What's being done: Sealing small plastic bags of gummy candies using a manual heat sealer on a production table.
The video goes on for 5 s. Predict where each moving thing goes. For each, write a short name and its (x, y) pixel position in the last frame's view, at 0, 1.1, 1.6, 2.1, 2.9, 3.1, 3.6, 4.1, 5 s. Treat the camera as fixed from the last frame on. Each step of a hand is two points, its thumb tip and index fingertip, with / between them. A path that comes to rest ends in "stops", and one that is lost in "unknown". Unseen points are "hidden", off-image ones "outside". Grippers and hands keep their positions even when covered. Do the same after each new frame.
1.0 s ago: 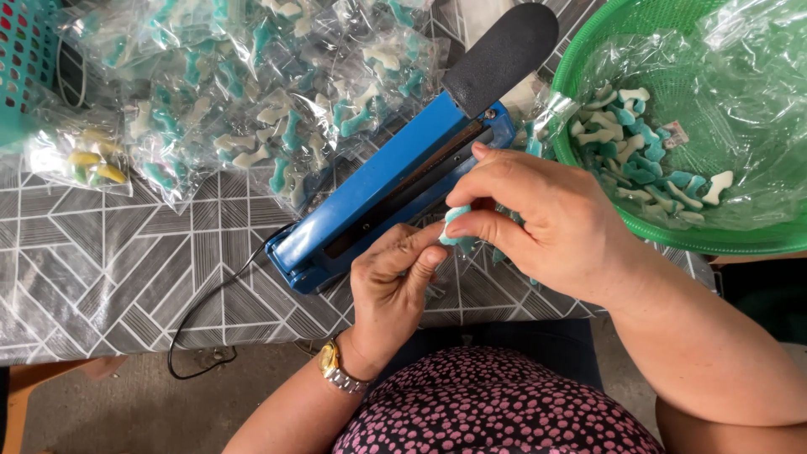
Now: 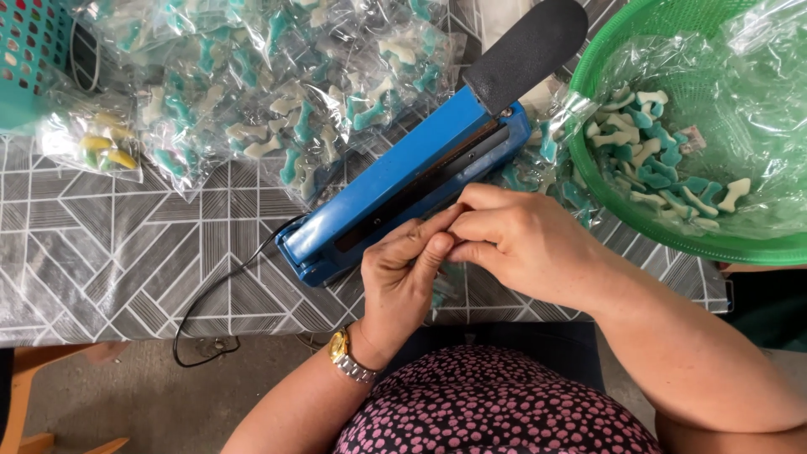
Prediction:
clear plastic bag strip with gummies: (444, 275) (441, 288) (445, 272) (421, 260) stops
left hand: (448, 239)/(454, 207) (435, 282)/(434, 284) (431, 279)/(409, 239) (426, 238)/(439, 250) (420, 245)/(417, 276) (413, 240)/(446, 227) (416, 243)/(445, 252) (415, 243)/(447, 261) (427, 250)/(448, 250)
right hand: (452, 253)/(464, 254) (448, 291)/(447, 280) (439, 258)/(436, 249) (400, 263)/(401, 233) (395, 274)/(379, 191) (444, 217)/(445, 217) (377, 77)/(435, 50) (398, 89)/(438, 81) (421, 103)/(417, 96)

